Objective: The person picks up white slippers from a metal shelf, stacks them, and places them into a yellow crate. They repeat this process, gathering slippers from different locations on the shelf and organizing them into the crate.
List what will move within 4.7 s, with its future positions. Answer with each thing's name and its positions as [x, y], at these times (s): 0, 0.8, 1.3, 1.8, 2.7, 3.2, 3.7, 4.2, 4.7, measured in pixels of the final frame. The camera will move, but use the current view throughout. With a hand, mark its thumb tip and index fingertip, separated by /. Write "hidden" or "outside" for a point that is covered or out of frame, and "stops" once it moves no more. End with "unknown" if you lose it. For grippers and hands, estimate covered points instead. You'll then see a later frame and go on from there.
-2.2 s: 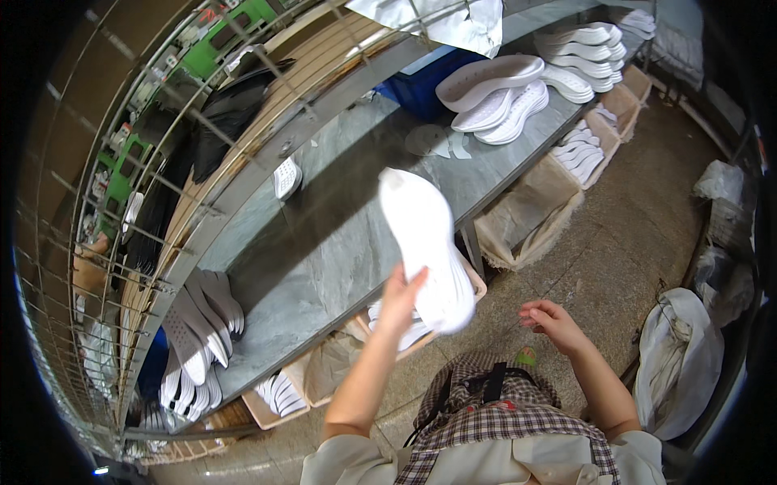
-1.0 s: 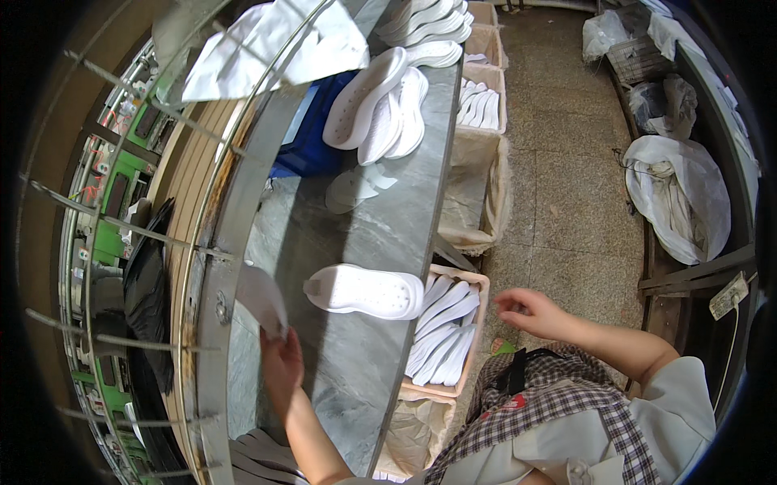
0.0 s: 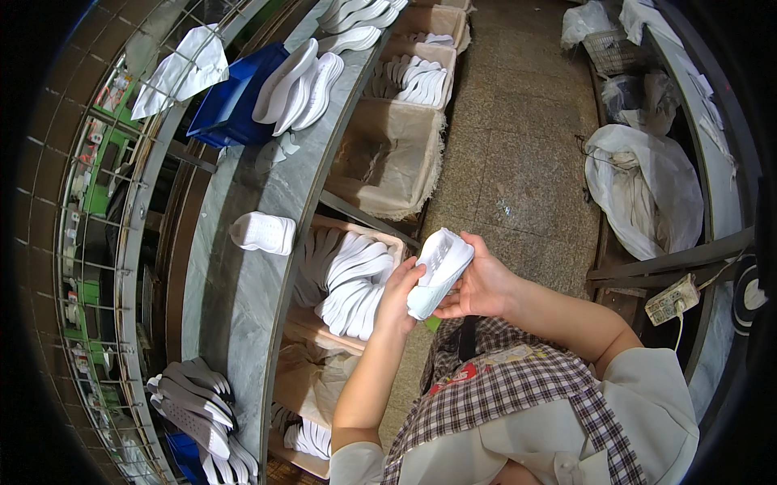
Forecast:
white sole with pale blue tread: [439, 273] [356, 290] [289, 309] [263, 271] [260, 261] stops
stack of black-and-white soles: [197, 381] [197, 381] [197, 381] [197, 381] [197, 381] [197, 381] [198, 385] [194, 376] [231, 429]
left hand: [420, 265]/[418, 260] [350, 300]/[375, 273] [297, 324]/[310, 304] [268, 270]/[260, 272] [261, 437]/[258, 438] [242, 446]/[255, 432] [215, 396]/[220, 389] [208, 384]/[216, 374] [266, 451]/[270, 437]
right hand: [460, 233]/[430, 262] [419, 309]/[385, 272] [435, 255]/[430, 251] [474, 264]/[473, 262] [431, 360]/[420, 341] [380, 431]/[372, 420] [417, 462]/[412, 453] [459, 477]/[461, 468] [293, 420]/[298, 414]

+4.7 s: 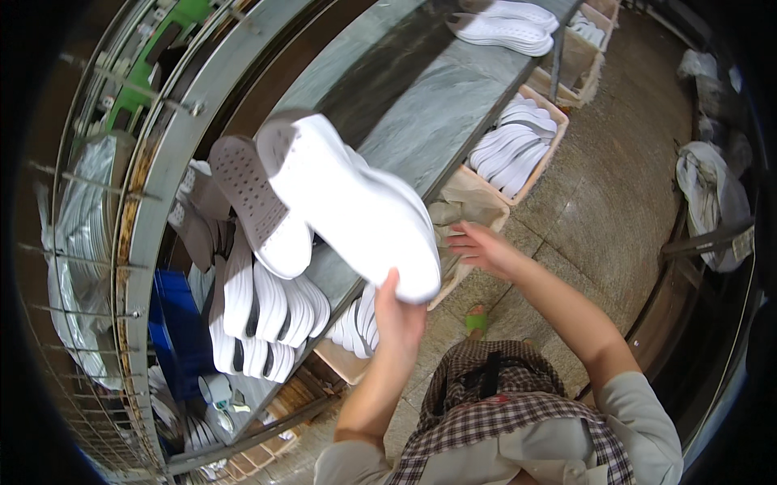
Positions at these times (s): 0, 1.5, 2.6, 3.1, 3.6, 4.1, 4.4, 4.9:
stack of black-and-white soles: [352, 206] [570, 383] [579, 396] [605, 358] [601, 344] [595, 404] [576, 402] [531, 430]
left hand: [394, 271]/[394, 255] [551, 333]/[570, 328] [563, 354]/[579, 360] [541, 333]/[553, 317] [537, 348]/[551, 336] [522, 364]/[547, 337] [512, 384]/[538, 341] [457, 401]/[497, 357]
right hand: [464, 224]/[450, 231] [596, 350]/[555, 356] [595, 367]/[559, 371] [606, 401]/[629, 326] [603, 362]/[636, 304] [653, 372]/[643, 347] [601, 408]/[620, 341] [556, 430]/[581, 362]

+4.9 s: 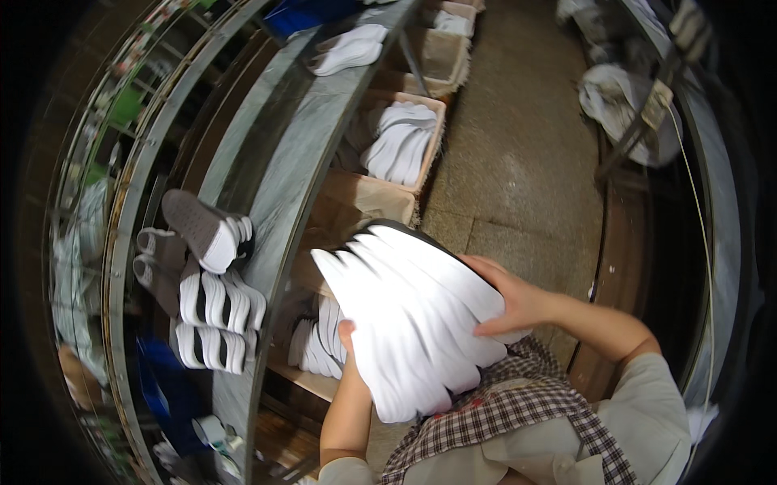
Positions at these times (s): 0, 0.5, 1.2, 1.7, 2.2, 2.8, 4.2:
stack of black-and-white soles: [415, 318] [372, 358] [401, 383] [426, 395] [444, 443] [319, 373] [297, 305]
left hand: [354, 323]/[384, 281] [344, 355]/[372, 331] [348, 374]/[368, 361] [406, 384]/[378, 364] [398, 432]/[409, 409] [304, 410]/[292, 395] [313, 339]/[302, 329]
right hand: [482, 334]/[464, 256] [426, 355]/[411, 329] [440, 374]/[427, 345] [444, 358]/[435, 353] [434, 423]/[431, 429] [373, 326]/[376, 322] [448, 390]/[452, 390]

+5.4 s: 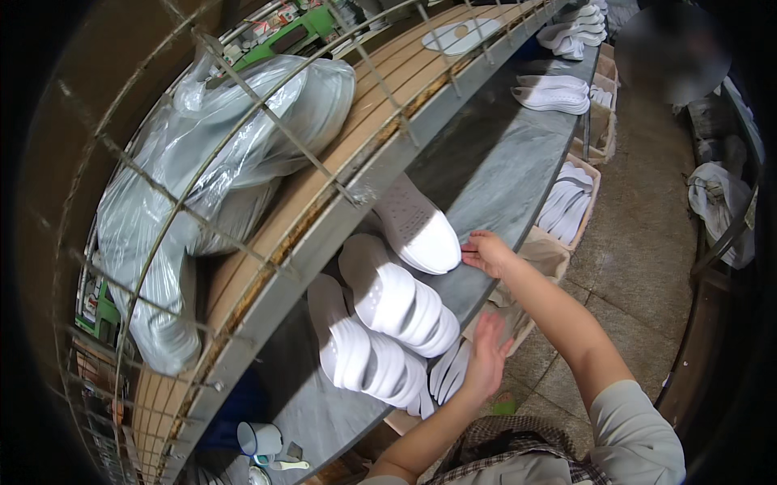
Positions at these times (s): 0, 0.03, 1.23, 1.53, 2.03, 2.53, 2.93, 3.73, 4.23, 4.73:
stack of black-and-white soles: [419, 227] [419, 227] [571, 320] [621, 338] [640, 387] [649, 415] [652, 416] [672, 377] [635, 395] outside
left hand: [478, 319]/[481, 308] [481, 324]/[483, 312] [511, 379]/[508, 337] [534, 381]/[554, 346] [609, 357]/[618, 353] [622, 375]/[632, 377] [625, 381]/[633, 382] [601, 388]/[606, 365] [573, 426]/[573, 399] outside/[495, 470]
right hand: [471, 240]/[470, 235] [465, 235]/[464, 232] [607, 402]/[636, 336] [666, 387]/[658, 334] [692, 379]/[652, 373] [686, 402]/[648, 406] [688, 408]/[653, 404] [670, 451]/[701, 388] [648, 433]/[675, 375] [597, 467]/[588, 448]

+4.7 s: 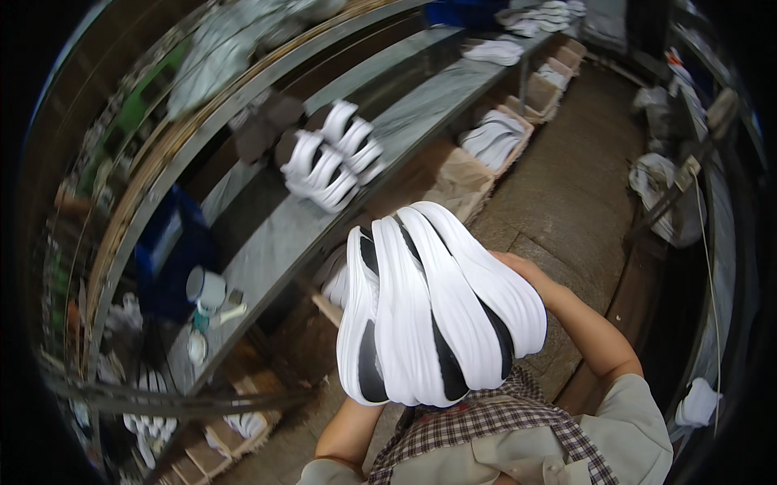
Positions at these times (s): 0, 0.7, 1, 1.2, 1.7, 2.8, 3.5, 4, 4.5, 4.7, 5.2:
stack of black-and-white soles: [435, 306] [338, 433] [342, 459] [342, 473] outside hidden outside outside outside outside outside
left hand: [392, 316]/[400, 302] [308, 429]/[311, 414] [318, 467]/[317, 453] [324, 483]/[321, 470] outside unknown
right hand: [494, 280]/[480, 258] [364, 409]/[346, 384] [358, 427]/[339, 412] [346, 444]/[332, 428] outside unknown

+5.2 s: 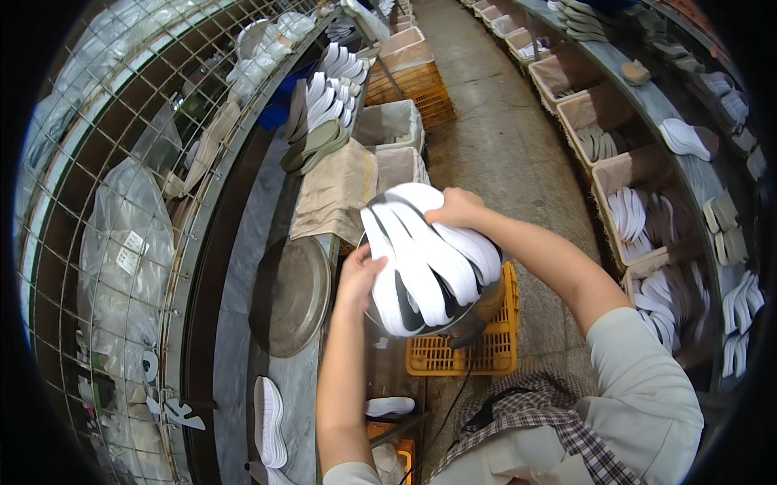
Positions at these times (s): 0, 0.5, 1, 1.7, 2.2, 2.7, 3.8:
stack of black-and-white soles: [427, 258] [562, 294] [624, 472] hidden hidden hidden hidden
left hand: [386, 258]/[380, 245] [578, 239]/[576, 230] [624, 458]/[627, 451] outside unknown
right hand: [430, 220]/[449, 205] [586, 270]/[570, 269] outside/[631, 479] unknown

